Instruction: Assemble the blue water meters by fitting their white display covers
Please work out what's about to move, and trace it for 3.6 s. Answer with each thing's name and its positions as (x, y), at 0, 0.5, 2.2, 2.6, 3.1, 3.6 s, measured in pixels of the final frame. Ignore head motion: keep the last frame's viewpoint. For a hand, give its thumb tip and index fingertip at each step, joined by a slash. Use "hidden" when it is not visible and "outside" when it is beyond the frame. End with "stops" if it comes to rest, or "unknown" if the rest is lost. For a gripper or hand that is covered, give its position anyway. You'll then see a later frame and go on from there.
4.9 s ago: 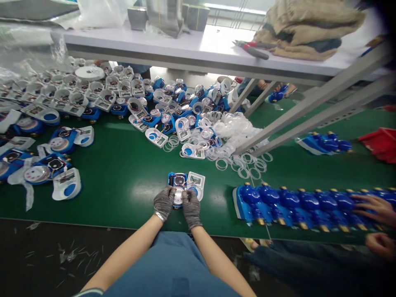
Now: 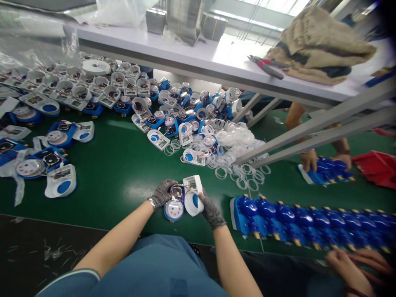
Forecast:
left hand: (177, 195)/(178, 184) (174, 204)/(179, 198) (172, 197)/(176, 191) (173, 193)/(176, 187) (173, 194)/(176, 190) unknown

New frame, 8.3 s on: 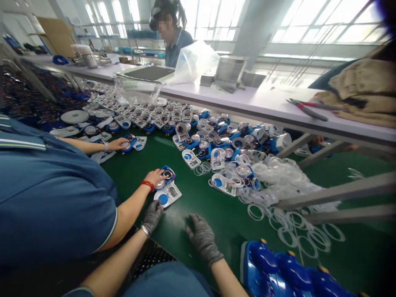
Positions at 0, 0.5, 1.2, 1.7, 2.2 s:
blue water meter body: (163, 177) (175, 183) (191, 218) stops
white display cover with blue cap: (168, 196) (182, 206) (210, 226) (211, 228) (214, 231)
right hand: (191, 227)/(192, 215) (178, 224)/(181, 213) (209, 236)/(209, 225) (210, 223)/(208, 218) (208, 219)/(207, 219)

